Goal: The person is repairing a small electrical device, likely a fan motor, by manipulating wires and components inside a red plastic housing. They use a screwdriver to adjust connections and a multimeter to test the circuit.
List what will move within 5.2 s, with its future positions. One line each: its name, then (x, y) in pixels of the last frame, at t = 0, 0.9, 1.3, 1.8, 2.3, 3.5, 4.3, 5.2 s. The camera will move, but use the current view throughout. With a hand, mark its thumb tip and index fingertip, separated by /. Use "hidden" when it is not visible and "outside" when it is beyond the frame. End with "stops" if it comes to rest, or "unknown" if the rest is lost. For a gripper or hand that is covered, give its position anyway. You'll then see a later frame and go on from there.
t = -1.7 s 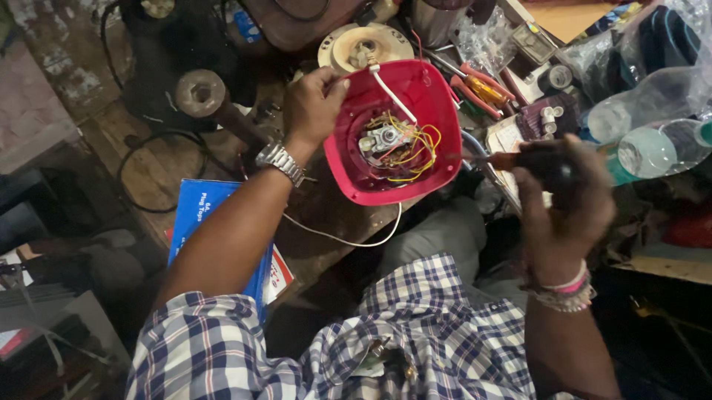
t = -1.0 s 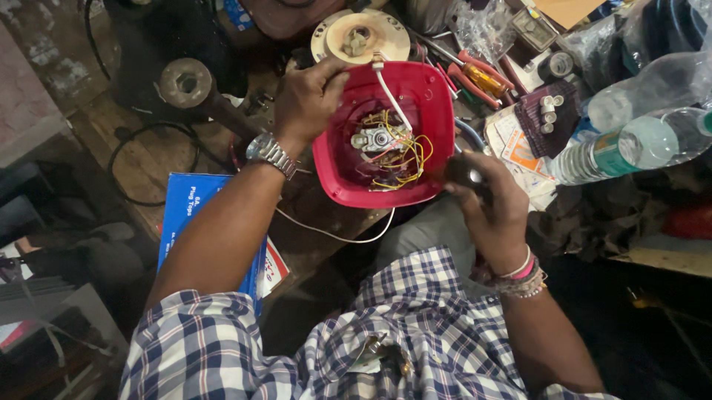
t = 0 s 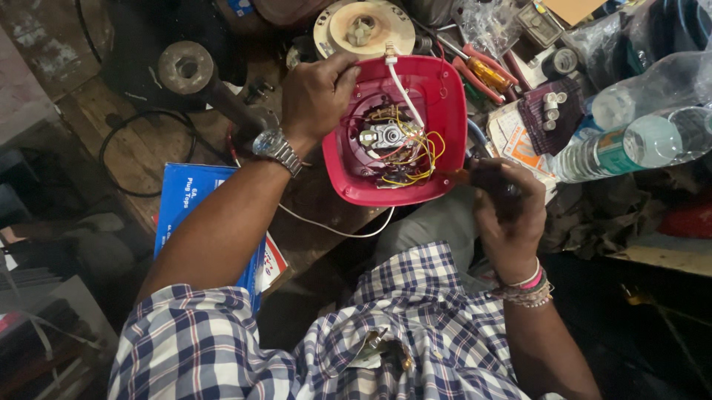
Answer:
black-handled screwdriver: (487, 179) (490, 181) (491, 178) (485, 177) (470, 181) (467, 129) (475, 128) (459, 124)
left hand: (357, 68)/(357, 59) (359, 68)/(357, 62) (359, 67)/(357, 62) (360, 68)/(357, 63) (358, 72)/(358, 67) (350, 75)/(348, 79) (349, 73)/(345, 89) (352, 79)/(348, 72)
right hand: (477, 192)/(502, 167) (466, 185)/(520, 170) (472, 177)/(518, 168) (466, 179)/(516, 163) (444, 190)/(468, 157) (482, 113)/(464, 115) (503, 110)/(486, 117) (446, 123)/(449, 137)

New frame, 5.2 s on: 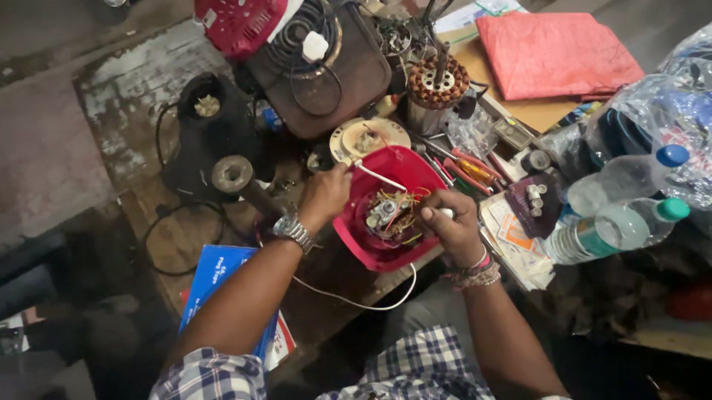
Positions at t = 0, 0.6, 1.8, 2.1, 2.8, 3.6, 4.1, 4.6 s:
black-handled screwdriver: (436, 212) (449, 214) (464, 233) (454, 233) (446, 209) (448, 212) (454, 212) (457, 214)
right hand: (425, 212)/(429, 222) (450, 200)/(447, 206) (490, 225)/(479, 230) (469, 223)/(459, 227) (446, 200)/(443, 211) (450, 198)/(447, 195) (452, 208)/(452, 219) (460, 199)/(457, 212)

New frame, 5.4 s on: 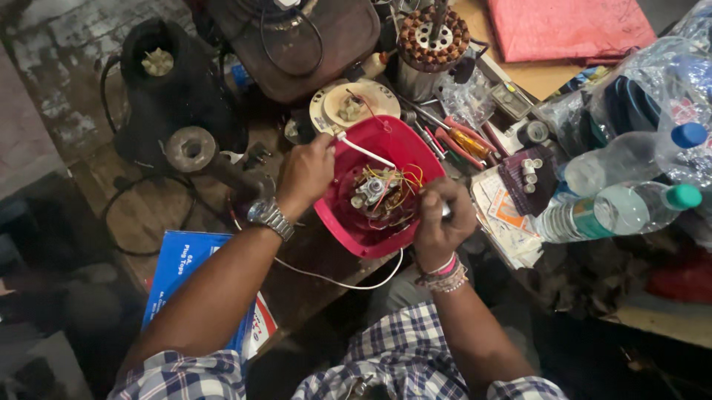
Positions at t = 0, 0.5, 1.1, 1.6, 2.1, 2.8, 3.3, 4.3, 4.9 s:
black-handled screwdriver: (433, 206) (435, 196) (433, 199) (438, 209) (453, 197) (442, 206) (460, 232) (444, 218) (434, 223)
right hand: (434, 190)/(430, 197) (429, 191)/(432, 182) (426, 204)/(437, 207) (432, 191)/(434, 197) (459, 177)/(461, 175) (442, 200)/(443, 204) (477, 232)/(477, 231) (458, 206)/(452, 210) (438, 210)/(436, 216)

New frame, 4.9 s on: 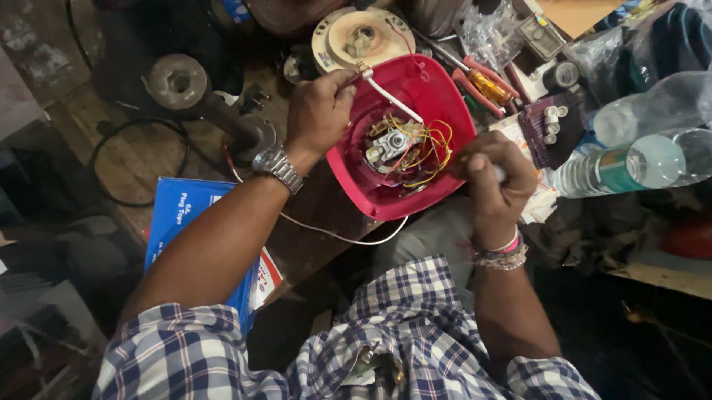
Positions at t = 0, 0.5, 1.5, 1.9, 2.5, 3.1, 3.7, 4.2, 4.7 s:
black-handled screwdriver: (473, 169) (463, 134) (477, 145) (467, 136) (455, 146) (450, 151) (455, 152) (448, 138) (463, 139)
right hand: (480, 153)/(475, 162) (454, 117)/(453, 130) (480, 127)/(469, 139) (459, 130)/(457, 125) (439, 149)/(438, 149) (435, 158)/(440, 163) (442, 166)/(447, 167) (432, 140)/(443, 151) (453, 113)/(452, 121)

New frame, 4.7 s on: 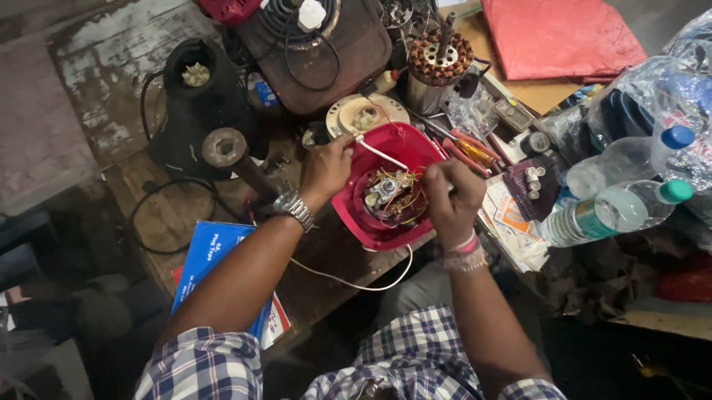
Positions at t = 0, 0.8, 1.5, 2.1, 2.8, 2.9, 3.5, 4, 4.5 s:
red plastic motor housing: (392, 187) (393, 187) (392, 187) (393, 186) (391, 187) (392, 188) (392, 185) (384, 196) (375, 195)
black-handled screwdriver: (441, 188) (449, 194) (448, 179) (453, 193) (461, 178) (461, 187) (468, 194) (479, 182) (515, 254)
left hand: (352, 150)/(353, 137) (353, 149)/(355, 136) (353, 149)/(356, 138) (352, 151)/(353, 142) (355, 148)/(356, 138) (354, 150)/(355, 138) (344, 148)/(351, 115) (356, 168)/(346, 138) (338, 148)/(333, 132)
right hand: (431, 168)/(431, 174) (437, 179)/(445, 178) (446, 172)/(446, 163) (445, 178)/(453, 169) (452, 164)/(459, 160) (456, 169)/(463, 171) (458, 172)/(461, 177) (487, 158)/(484, 167) (578, 266)/(566, 255)

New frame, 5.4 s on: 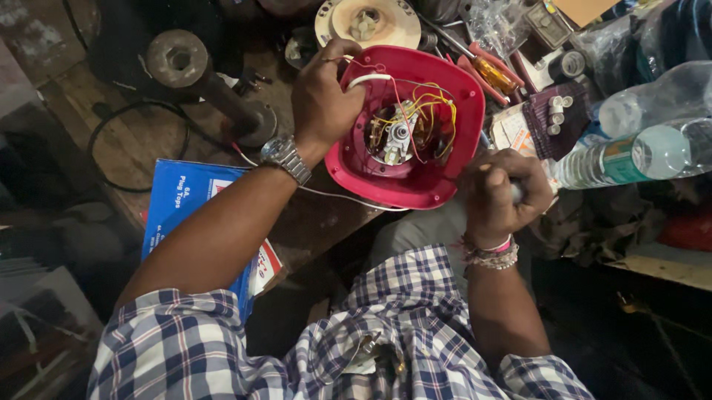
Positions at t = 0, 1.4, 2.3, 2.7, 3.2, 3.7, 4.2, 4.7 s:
black-handled screwdriver: (485, 186) (467, 161) (475, 156) (481, 158) (478, 166) (482, 163) (498, 168) (493, 177)
left hand: (358, 80)/(356, 50) (346, 80)/(349, 47) stops
right hand: (500, 174)/(495, 171) (476, 148)/(469, 153) (490, 134)/(475, 148) (494, 147)/(478, 155) (483, 169)/(477, 179) (497, 148)/(481, 151) (532, 157)/(522, 157) (521, 165)/(510, 167)

